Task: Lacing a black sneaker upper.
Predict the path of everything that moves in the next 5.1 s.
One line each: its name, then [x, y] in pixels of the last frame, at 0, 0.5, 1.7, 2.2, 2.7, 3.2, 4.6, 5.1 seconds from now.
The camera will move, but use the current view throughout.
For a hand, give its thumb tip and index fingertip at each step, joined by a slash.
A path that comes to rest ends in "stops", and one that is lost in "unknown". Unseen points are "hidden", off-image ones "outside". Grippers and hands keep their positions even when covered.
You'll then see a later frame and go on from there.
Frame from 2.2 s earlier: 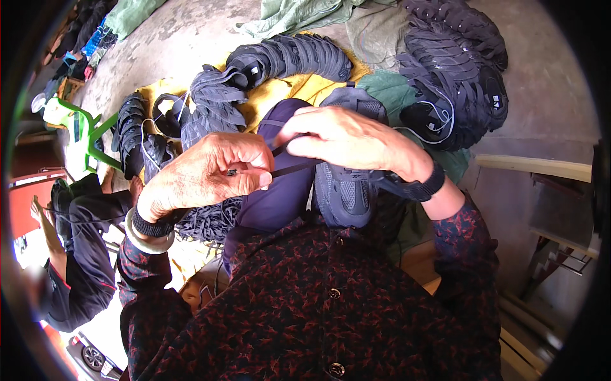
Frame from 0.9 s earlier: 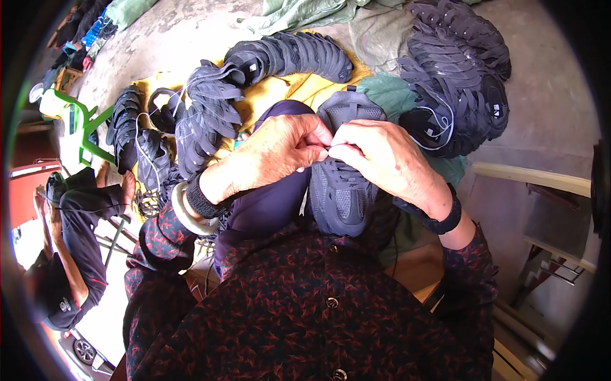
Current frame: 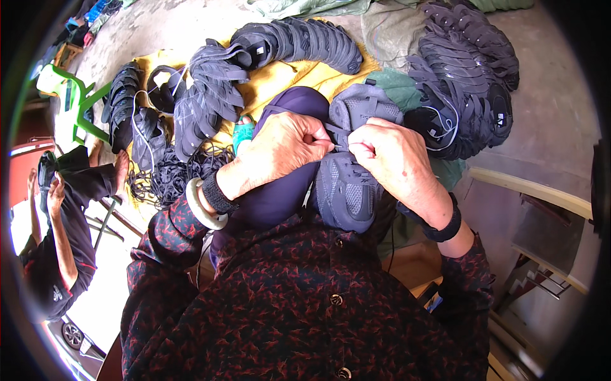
black sneaker upper: [351, 164] [352, 163] [362, 159] [363, 157] [364, 159] stops
black flat shoelace: [341, 147] [347, 145] [364, 140] [382, 136] [410, 141] [513, 123] [357, 140] [354, 139]
left hand: [327, 150]/[324, 149] [336, 146]/[333, 146] [324, 160]/[322, 153] [318, 162]/[322, 153] [353, 131]/[360, 122] [503, 151]/[490, 157] [344, 135]/[345, 132] [345, 138]/[346, 126]
right hand: [359, 147]/[363, 147] [358, 145]/[361, 145] [433, 94]/[423, 82] [527, 110]/[521, 102] [580, 154]/[579, 147] [590, 154]/[589, 143] [359, 105]/[355, 92] [362, 104]/[357, 93]

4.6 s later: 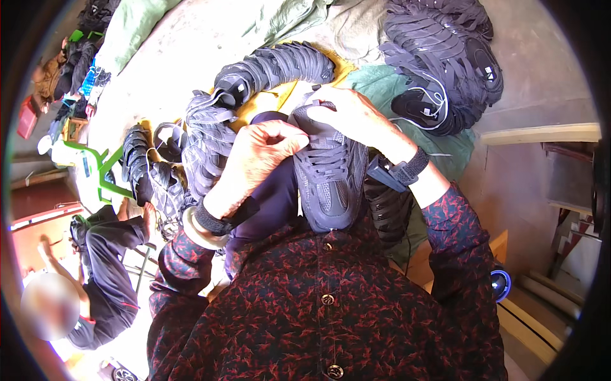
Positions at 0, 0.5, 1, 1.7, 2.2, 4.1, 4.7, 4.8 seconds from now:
black flat shoelace: [315, 143] [319, 143] [319, 147] [323, 146] [325, 146] [340, 137] [346, 141] [346, 141]
left hand: [301, 143]/[303, 140] [310, 144]/[307, 134] [307, 148]/[307, 145] [315, 145]/[313, 141] [317, 144]/[312, 141] [317, 136]/[323, 127] [331, 141]/[333, 129] [331, 138]/[332, 128]
right hand: [312, 111]/[309, 100] [314, 109]/[311, 101] [323, 112]/[316, 100] [323, 114]/[316, 101] [343, 139]/[344, 132] [380, 117]/[373, 114] [364, 141]/[361, 144] [363, 141]/[360, 144]

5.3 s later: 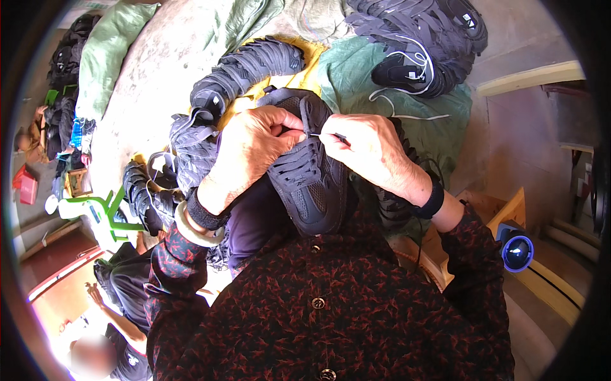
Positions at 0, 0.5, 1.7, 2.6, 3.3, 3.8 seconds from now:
black sneaker upper: [305, 163] [305, 164] [301, 161] [300, 161] [295, 161] [274, 171]
black flat shoelace: [313, 135] [308, 137] [286, 137] [272, 143] [276, 141] [244, 163]
left hand: [299, 139]/[298, 131] [300, 142]/[299, 134] [219, 150]/[219, 137] [208, 156]/[207, 155] [255, 157]/[254, 144] [223, 179]/[223, 182]
right hand: [331, 141]/[343, 144] [317, 133]/[329, 138] [349, 132]/[335, 118] [321, 142]/[314, 121] [320, 134]/[308, 117] [267, 135]/[258, 130]

